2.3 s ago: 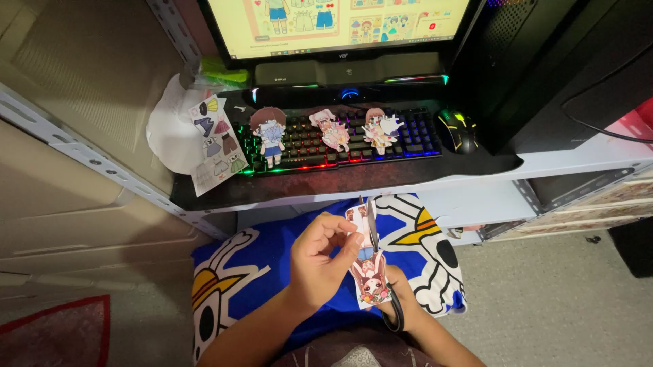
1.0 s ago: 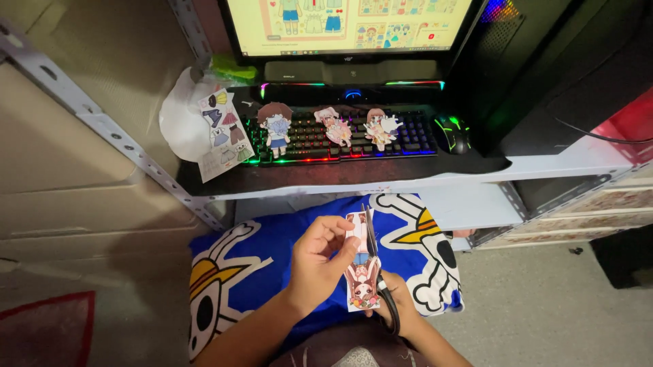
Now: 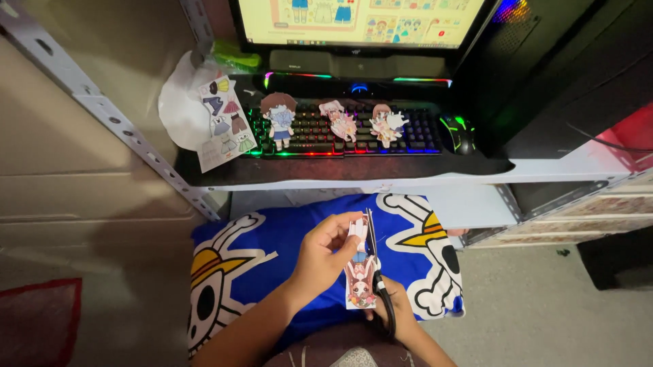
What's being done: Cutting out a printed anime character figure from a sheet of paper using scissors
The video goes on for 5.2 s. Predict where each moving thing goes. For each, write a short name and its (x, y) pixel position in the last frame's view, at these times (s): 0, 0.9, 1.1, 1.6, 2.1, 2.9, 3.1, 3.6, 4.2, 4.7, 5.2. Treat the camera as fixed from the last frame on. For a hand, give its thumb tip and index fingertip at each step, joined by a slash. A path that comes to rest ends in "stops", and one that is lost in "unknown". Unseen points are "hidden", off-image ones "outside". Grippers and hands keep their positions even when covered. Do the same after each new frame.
paper cutout of girl with flower crown: (359, 257) (362, 272) (363, 247) (331, 233) (333, 240) (335, 245) (335, 246) (337, 248) (339, 248) (340, 248) (342, 244)
black-handled scissors: (375, 263) (433, 223) (454, 220) (390, 259) (384, 272) (384, 274) (385, 275) (386, 278) (387, 278) (387, 277) (402, 270)
left hand: (359, 237)/(361, 216) (359, 249)/(373, 231) (367, 274)/(376, 254) (355, 237)/(363, 238) (360, 242)/(368, 244) (361, 248)/(369, 246) (361, 248)/(370, 247) (364, 249)/(373, 250) (364, 250)/(373, 250) (365, 250)/(374, 251) (370, 248)/(376, 254)
right hand: (364, 293)/(364, 298) (387, 252)/(394, 246) (397, 237)/(407, 234) (377, 300)/(368, 284) (380, 308)/(368, 298) (380, 312)/(369, 303) (382, 312)/(366, 304) (384, 315)/(367, 308) (384, 315)/(369, 307) (381, 313)/(371, 309) (391, 306)/(374, 298)

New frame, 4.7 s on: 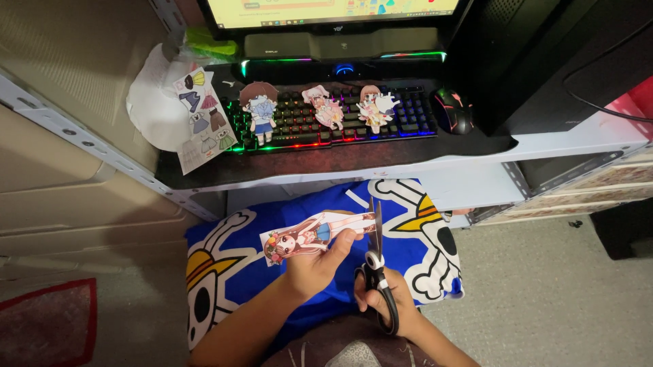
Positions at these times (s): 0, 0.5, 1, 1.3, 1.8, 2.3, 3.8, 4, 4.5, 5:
paper cutout of girl with flower crown: (323, 232) (326, 228) (357, 215) (345, 202) (341, 199) (343, 203) (344, 204) (345, 203) stops
black-handled scissors: (374, 260) (389, 252) (418, 218) (392, 228) (367, 261) stops
left hand: (349, 233)/(359, 233) (354, 230)/(361, 236) (362, 243)/(355, 211) (348, 229)/(323, 190) (353, 229)/(346, 209) (355, 232)/(348, 212) (356, 231)/(349, 213) (356, 232)/(348, 211) (356, 233)/(346, 208) (355, 232)/(348, 205)
right hand: (368, 295)/(359, 292) (378, 288)/(363, 281) (371, 250)/(377, 242) (380, 268)/(367, 253) (373, 303)/(351, 282) (374, 302)/(350, 281) (371, 300)/(353, 282) (372, 299)/(355, 283) (372, 298)/(357, 288) (372, 299)/(361, 290)

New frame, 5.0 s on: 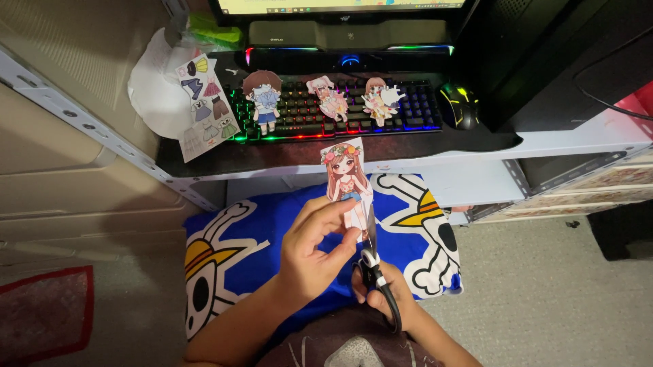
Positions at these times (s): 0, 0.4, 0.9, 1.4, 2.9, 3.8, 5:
paper cutout of girl with flower crown: (351, 197) (351, 196) (351, 196) (352, 196) (358, 208) stops
left hand: (357, 230)/(352, 202) (357, 230)/(351, 203) (357, 231)/(351, 203) (357, 230)/(351, 203) (359, 242)/(356, 198) (361, 244)/(361, 201) (366, 246)/(354, 202)
right hand: (373, 297)/(361, 287) (372, 296)/(357, 285) (371, 297)/(359, 290) (371, 297)/(365, 301) (374, 296)/(362, 291) (375, 295)/(361, 284) (375, 294)/(360, 285)

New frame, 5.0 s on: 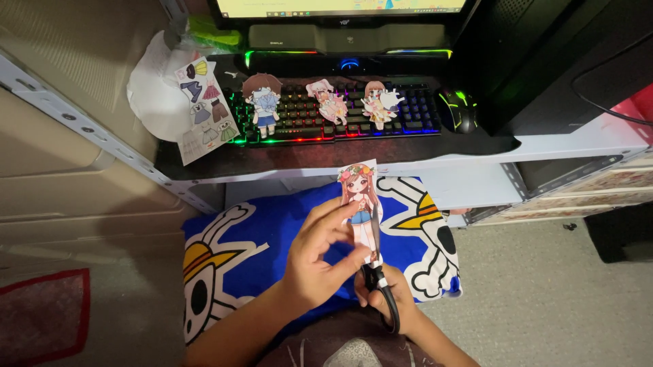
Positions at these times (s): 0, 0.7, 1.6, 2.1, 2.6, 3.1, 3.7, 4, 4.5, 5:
paper cutout of girl with flower crown: (360, 216) (365, 226) (364, 238) (362, 238) (361, 235) (359, 233) (357, 232) stops
left hand: (367, 250)/(355, 206) (364, 243)/(360, 217) (366, 241)/(361, 226) (366, 239)/(363, 227) (363, 238)/(361, 224) (360, 234)/(362, 221) (359, 233)/(359, 217) (357, 233)/(357, 218) (357, 234)/(355, 216) (356, 233)/(353, 214)
right hand: (376, 298)/(360, 289) (375, 299)/(361, 289) (379, 305)/(356, 287) (380, 305)/(355, 285) (386, 310)/(350, 288) (382, 310)/(355, 289) (378, 306)/(354, 286) (376, 305)/(353, 287) stops

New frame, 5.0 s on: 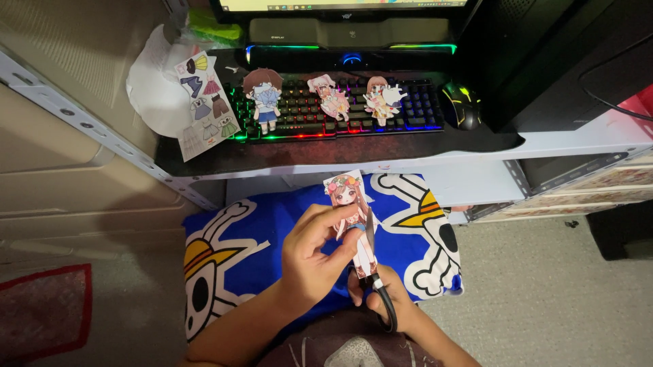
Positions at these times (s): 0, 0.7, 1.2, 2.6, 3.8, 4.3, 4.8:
paper cutout of girl with flower crown: (356, 225) (363, 233) (363, 231) (362, 231) (363, 233) stops
left hand: (357, 229)/(354, 210) (365, 236)/(364, 217) (365, 235)/(361, 215) (361, 237)/(358, 213) (362, 237)/(361, 211) (366, 239)/(364, 214) (361, 234)/(362, 214)

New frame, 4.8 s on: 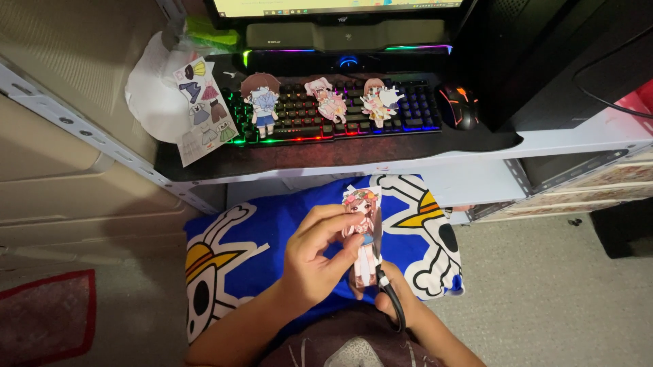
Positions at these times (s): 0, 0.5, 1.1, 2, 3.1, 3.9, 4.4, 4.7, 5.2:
paper cutout of girl with flower crown: (363, 240) (372, 239) (375, 240) (382, 240) (371, 251) (381, 248) (381, 240) (380, 237) (381, 235)
left hand: (359, 236)/(360, 217) (365, 241)/(367, 223) (364, 246)/(365, 224) (366, 262)/(366, 235) (355, 240)/(362, 231) (361, 252)/(360, 246) (366, 256)/(359, 240) (369, 257)/(363, 234) (369, 254)/(364, 228)
right hand: (384, 301)/(359, 292) (386, 308)/(360, 297) (403, 303)/(382, 288) (373, 287)/(352, 257) (364, 296)/(356, 288) (362, 295)/(356, 296) (357, 298)/(353, 295) (353, 301)/(351, 300) (378, 306)/(376, 308)

